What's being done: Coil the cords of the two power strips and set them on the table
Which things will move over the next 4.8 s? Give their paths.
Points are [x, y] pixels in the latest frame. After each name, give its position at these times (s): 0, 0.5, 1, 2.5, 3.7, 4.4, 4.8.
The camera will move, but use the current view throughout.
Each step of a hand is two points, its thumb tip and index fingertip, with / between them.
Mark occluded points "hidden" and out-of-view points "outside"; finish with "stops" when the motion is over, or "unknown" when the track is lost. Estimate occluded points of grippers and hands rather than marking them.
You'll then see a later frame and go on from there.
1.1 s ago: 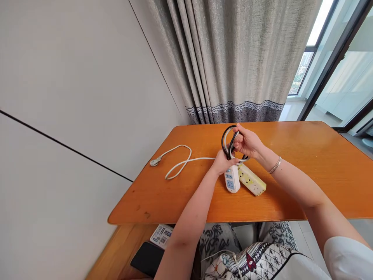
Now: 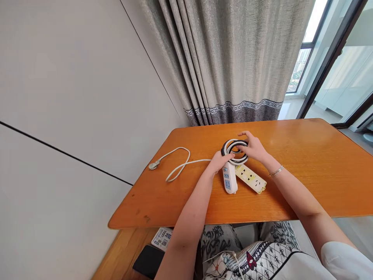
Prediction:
white power strip with white cord: [230, 178] [233, 177] [233, 179] [237, 184] [248, 172] [299, 143] [282, 160]
yellow power strip with black cord: [251, 178] [253, 177] [254, 177] [257, 181] [265, 180] [275, 172] [281, 167]
left hand: [235, 155]/[233, 156] [240, 155]/[238, 153] [241, 157]/[239, 160] [243, 170]/[233, 135] [231, 151]/[235, 140] [216, 158]/[215, 161] [216, 140]/[218, 142]
right hand: [237, 147]/[237, 137] [239, 144]/[241, 136] [239, 147]/[236, 136] [236, 145]/[233, 142] [253, 128]/[251, 130] unknown

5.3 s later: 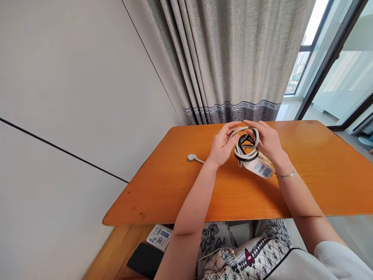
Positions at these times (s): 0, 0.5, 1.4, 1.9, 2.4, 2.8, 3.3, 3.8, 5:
white power strip with white cord: [259, 166] [264, 155] [254, 147] [221, 145] [181, 141] [175, 142] [174, 144] [171, 144] [170, 144]
yellow power strip with black cord: [265, 159] [258, 157] [243, 172] [212, 162] [179, 157] [174, 158] [168, 159] [164, 160] [167, 159]
left hand: [240, 135]/[241, 125] [256, 165]/[249, 139] [250, 165]/[248, 151] [217, 154]/[214, 148] [183, 146]/[174, 143] [179, 148]/[170, 143] [182, 152]/[180, 144] [178, 154]/[180, 149] [239, 163]/[239, 155]
right hand: [247, 131]/[242, 123] [283, 112]/[278, 109] [288, 111]/[288, 111] [244, 140]/[245, 136] [238, 146]/[239, 145] [236, 147]/[238, 146] [235, 149]/[237, 147] [236, 148]/[237, 147] [239, 159]/[238, 155]

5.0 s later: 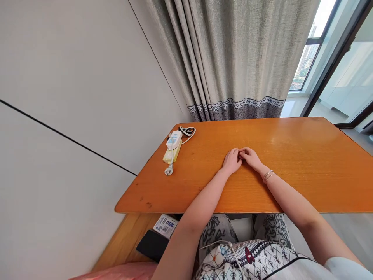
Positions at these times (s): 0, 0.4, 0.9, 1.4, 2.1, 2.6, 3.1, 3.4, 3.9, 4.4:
white power strip with white cord: [174, 140] [174, 140] [174, 140] [174, 140] [174, 140] [174, 140] [173, 139] [180, 138] [218, 144] [217, 142]
yellow power strip with black cord: [171, 154] [171, 154] [171, 154] [171, 154] [171, 154] [171, 154] [170, 153] [176, 150] [210, 152] [209, 152]
left hand: [239, 159]/[240, 151] [240, 159]/[241, 154] [240, 159]/[241, 155] [240, 159]/[241, 156] [233, 154]/[234, 146] [195, 136]/[188, 132] [191, 132]/[187, 130] [197, 130]/[196, 128] [238, 143]/[236, 141] [237, 143]/[236, 141]
right hand: [240, 155]/[239, 152] [239, 155]/[239, 152] [238, 154]/[240, 152] [238, 154]/[240, 152] [238, 152]/[240, 149] [236, 152]/[238, 151] [235, 152]/[237, 152] [235, 151]/[236, 152] [243, 143]/[237, 145] [240, 148]/[237, 142]

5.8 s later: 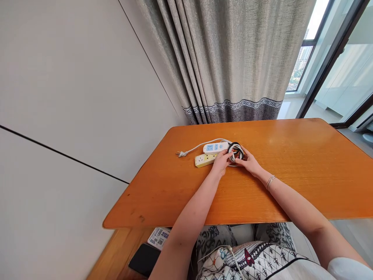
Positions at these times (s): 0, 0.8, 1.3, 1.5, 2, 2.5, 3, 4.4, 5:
yellow power strip with black cord: [206, 159] [207, 160] [208, 160] [205, 160] [207, 161] [210, 160] [208, 165] [208, 168] [205, 170]
left hand: [235, 151]/[233, 150] [238, 152]/[236, 150] [236, 152]/[235, 153] [233, 152]/[233, 152] [232, 151]/[234, 152] [235, 153]/[235, 156] [230, 146]/[232, 151] [230, 160]/[235, 153] [229, 159]/[233, 151]
right hand: [234, 159]/[237, 144] [234, 156]/[239, 145] [234, 157]/[240, 147] [234, 161]/[237, 146] [234, 158]/[239, 143] [238, 157]/[243, 144] [238, 158]/[242, 144] [298, 127]/[299, 127] [285, 136]/[284, 128]

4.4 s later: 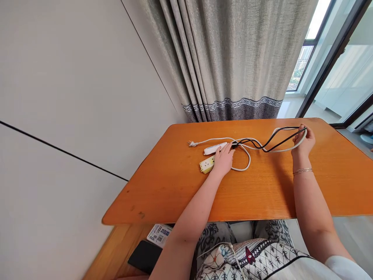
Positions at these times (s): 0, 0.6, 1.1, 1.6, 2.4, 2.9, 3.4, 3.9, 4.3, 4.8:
yellow power strip with black cord: [209, 165] [206, 167] [205, 170] [203, 164] [206, 155] [205, 156] [207, 156] [210, 157] [214, 158] [226, 154]
left hand: [230, 158]/[236, 151] [230, 157]/[233, 150] [236, 157]/[235, 157] [221, 142]/[224, 147] [182, 137]/[188, 139] [180, 138]/[185, 140] [182, 137]/[189, 140] [192, 134]/[197, 139] [205, 135]/[207, 140] [229, 123]/[228, 129]
right hand: [299, 126]/[299, 126] [286, 135]/[284, 127] [285, 134]/[283, 130] [269, 146]/[264, 140] [293, 129]/[294, 126] [301, 126]/[295, 135] [322, 130]/[319, 118] [287, 130]/[292, 121] [281, 146]/[276, 138] [247, 135]/[244, 119]

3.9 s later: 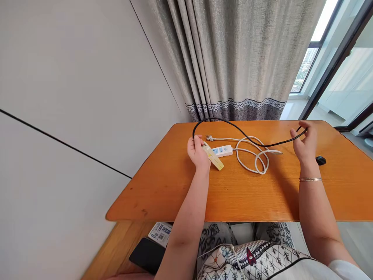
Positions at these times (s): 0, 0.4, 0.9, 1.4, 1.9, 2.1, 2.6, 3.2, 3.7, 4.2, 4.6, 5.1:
yellow power strip with black cord: [213, 157] [216, 158] [229, 154] [217, 154] [235, 157] [235, 152] [245, 172] [241, 180] [241, 170] [230, 162] [236, 156] [242, 166]
left hand: [196, 134]/[201, 139] [209, 135]/[210, 140] [234, 124]/[232, 129] [205, 110]/[207, 122] [227, 117]/[227, 126] [237, 121]/[235, 128] [252, 135]/[246, 144] [248, 134]/[247, 147] [230, 117]/[229, 135] [194, 109]/[200, 124] [221, 112]/[222, 131] [249, 132]/[243, 146]
right hand: [291, 132]/[296, 123] [284, 147]/[279, 139] [251, 135]/[248, 119] [285, 118]/[282, 119] [259, 141]/[259, 144] [252, 145]/[251, 148] [248, 145]/[251, 135] [259, 131]/[253, 129] [265, 125]/[255, 124] [273, 120]/[269, 109] [249, 148]/[246, 144] [248, 152]/[245, 138]

